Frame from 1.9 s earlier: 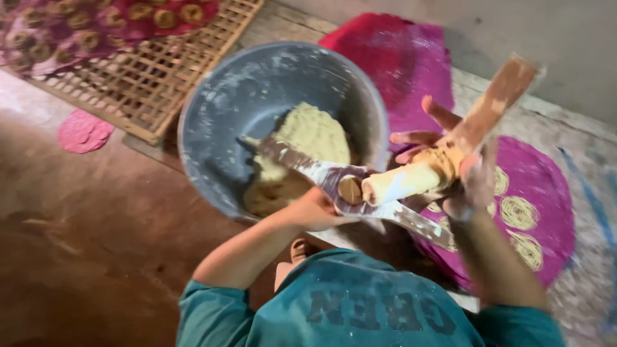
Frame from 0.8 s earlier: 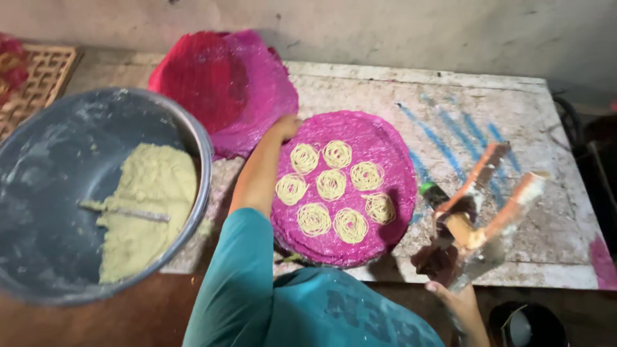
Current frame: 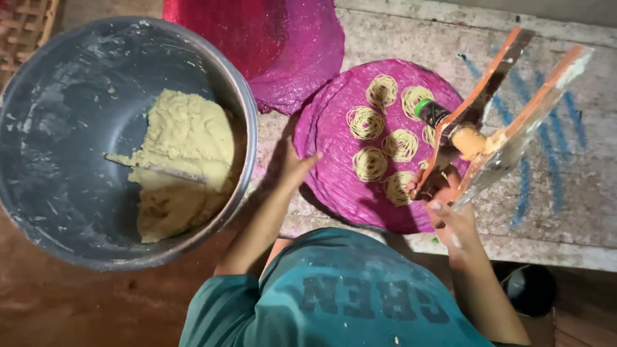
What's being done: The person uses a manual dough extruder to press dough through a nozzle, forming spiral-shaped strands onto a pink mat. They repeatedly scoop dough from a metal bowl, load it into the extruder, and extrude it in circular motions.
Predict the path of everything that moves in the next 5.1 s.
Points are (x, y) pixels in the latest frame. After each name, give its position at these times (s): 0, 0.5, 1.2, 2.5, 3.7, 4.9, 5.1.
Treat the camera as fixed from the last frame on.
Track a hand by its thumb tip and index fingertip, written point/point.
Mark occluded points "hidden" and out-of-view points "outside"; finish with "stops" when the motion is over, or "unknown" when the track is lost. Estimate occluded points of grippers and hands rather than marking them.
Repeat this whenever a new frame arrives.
wooden dough extruder: (474, 140) (361, 158) (355, 131) (371, 148) (507, 187) (513, 205) (513, 205)
pink mesh mat with nine dough spirals: (386, 145) (391, 126) (391, 126) (391, 126) (391, 126) (378, 137) (396, 129)
left hand: (320, 156)/(305, 132) (279, 83)/(334, 64) (285, 72)/(297, 75) (308, 127)/(322, 134) (325, 126)/(321, 114) (343, 110)/(357, 85) (381, 87)/(396, 58)
right hand: (433, 207)/(430, 166) (416, 172)/(374, 203) (397, 145)/(393, 174) (408, 166)/(395, 184) (491, 211)/(526, 222) (465, 165)/(468, 166) (511, 146)/(513, 148)

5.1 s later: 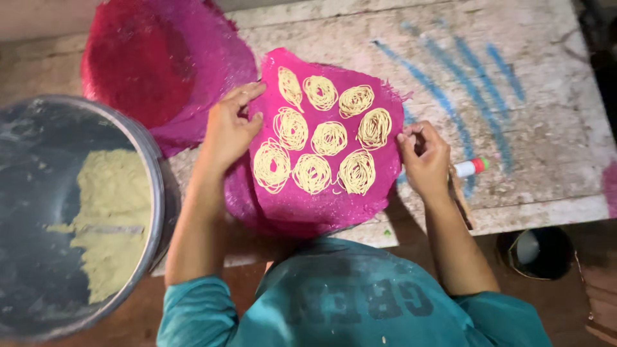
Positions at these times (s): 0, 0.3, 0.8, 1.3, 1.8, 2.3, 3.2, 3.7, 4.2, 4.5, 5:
wooden dough extruder: (461, 183) (461, 183) (461, 183) (448, 165) (326, 161) (270, 170) (261, 161) (275, 154) (287, 145) (266, 147) (254, 147)
pink mesh mat with nine dough spirals: (328, 140) (405, 113) (474, 58) stops
round tray stacked with pink mats: (265, 210) (265, 210) (265, 210) (329, 130) (281, 148) stops
left hand: (259, 118)/(264, 89) (354, 68)/(363, 40) (405, 52)/(409, 33) (254, 126)/(247, 110) (206, 148)/(243, 120) (189, 145)/(207, 152) (179, 136)/(200, 142) (204, 130)/(224, 129) (265, 186)/(255, 160) (211, 158)/(216, 145) (189, 125)/(201, 133)
right hand: (401, 135)/(404, 136) (510, 91)/(515, 92) (573, 91)/(597, 79) (441, 204)/(476, 187) (369, 179)/(353, 193) (308, 173)/(327, 197) (296, 164)/(313, 183) (305, 158)/(318, 169) (311, 156)/(314, 159) (307, 153)/(317, 170) (280, 142)/(300, 159)

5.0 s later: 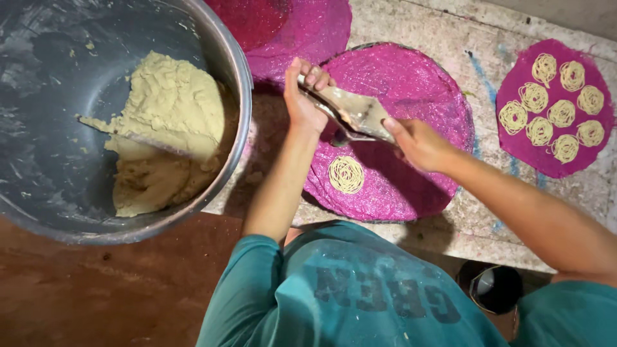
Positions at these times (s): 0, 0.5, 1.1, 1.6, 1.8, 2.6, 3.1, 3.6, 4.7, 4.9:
wooden dough extruder: (352, 113) (358, 108) (373, 95) (374, 91) (386, 78) (309, 268) outside outside outside outside
long thin dough spatula: (137, 137) (137, 137) (137, 137) (137, 137) (137, 137) (137, 137) (137, 137) (154, 112) (229, 175) (239, 153)
left hand: (295, 60)/(302, 74) (298, 55)/(303, 73) (311, 42)/(317, 59) (332, 80)/(350, 95) (328, 85)/(333, 94) (298, 216)/(318, 163) outside outside outside outside
right hand: (389, 119)/(394, 144) (400, 112)/(409, 143) (409, 103)/(415, 125) (413, 105)/(413, 125) (419, 98)/(413, 114) (370, 285)/(359, 195) (122, 256)/(127, 213) (57, 168)/(39, 147) (142, 218)/(138, 211) (125, 207)/(128, 192)

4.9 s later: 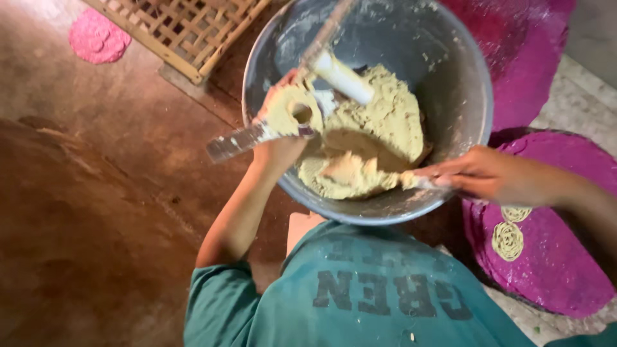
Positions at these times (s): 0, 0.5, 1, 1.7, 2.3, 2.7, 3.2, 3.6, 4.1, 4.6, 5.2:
wooden dough extruder: (299, 101) (346, 132) (337, 134) (309, 96) (317, 79) (337, 102) (309, 109) (322, 119) (305, 82) (315, 75) (299, 71)
long thin dough spatula: (400, 180) (450, 135) (455, 140) (350, 86) (342, 112) (380, 115) (372, 114) (418, 119) (334, 124) (339, 133) (387, 95)
left hand: (315, 114)/(300, 76) (363, 158)/(361, 124) (338, 149)/(351, 118) (319, 103)/(313, 65) (319, 92)/(309, 46) (332, 110)/(332, 70) (318, 136)/(317, 99) (338, 145)/(341, 105) (316, 98)/(298, 48) (325, 92)/(325, 56) (300, 85)/(286, 49)
right hand: (435, 186)/(413, 175) (400, 157)/(394, 146) (398, 160)/(397, 152) (410, 137)/(393, 107) (369, 141)/(363, 114) (410, 128)/(397, 126) (409, 133)/(403, 119) (361, 143)/(361, 139) (362, 146)/(350, 117) (371, 153)/(364, 129) (422, 134)/(408, 113)

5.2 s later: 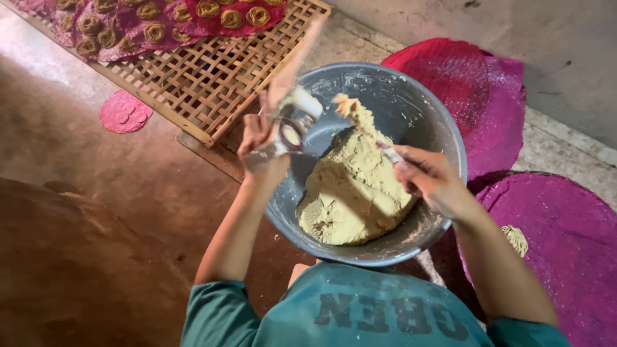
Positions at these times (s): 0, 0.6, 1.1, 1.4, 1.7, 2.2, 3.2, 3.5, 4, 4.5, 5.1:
wooden dough extruder: (287, 120) (446, 225) (570, 312) (616, 309) outside (603, 276) (554, 228) (545, 222) (542, 218) (550, 230) (578, 227)
round tray stacked with pink mats: (554, 255) (554, 255) (554, 255) (554, 255) (508, 249) (538, 256) (551, 260) stops
long thin dough spatula: (374, 138) (320, 185) stops
left hand: (290, 132)/(275, 103) (409, 254)/(426, 219) (576, 303)/(586, 308) (594, 314)/(604, 299) (494, 193)/(483, 173) (463, 223)/(451, 199) (502, 162)/(517, 166) (487, 155)/(509, 158) (495, 152)/(512, 156) (494, 181)/(499, 190) (510, 215)/(516, 195)
right hand: (397, 169)/(384, 152) (549, 210)/(519, 149) outside outside/(594, 331) outside outside/(592, 307) (585, 262)/(564, 289) (573, 256)/(553, 286) (570, 252)/(555, 280) (597, 261)/(569, 281) (613, 264)/(577, 272)

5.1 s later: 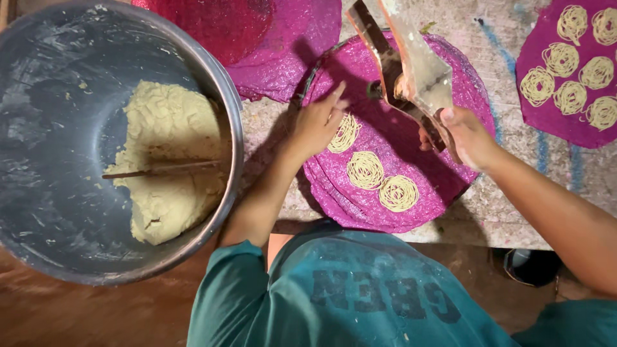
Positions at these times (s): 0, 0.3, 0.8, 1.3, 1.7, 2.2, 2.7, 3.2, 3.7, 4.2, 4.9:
wooden dough extruder: (413, 82) (396, 91) (359, 63) (370, 62) (368, 54) (392, 45) (411, 27) (426, 46) (428, 33) (435, 25) (445, 30)
left hand: (343, 104)/(345, 74) (298, 13)/outside outside/(296, 12) outside/(308, 9) outside outside (337, 51)/(335, 38) outside outside outside outside
right hand: (447, 112)/(426, 130) (445, 110)/(419, 140) (397, 76)/(397, 103) (414, 69)/(417, 104) (404, 65)/(407, 101) (434, 65)/(429, 88) (438, 56)/(434, 75) (464, 58)/(454, 94) (470, 39)/(465, 68) (478, 31)/(472, 57) (489, 51)/(478, 60)

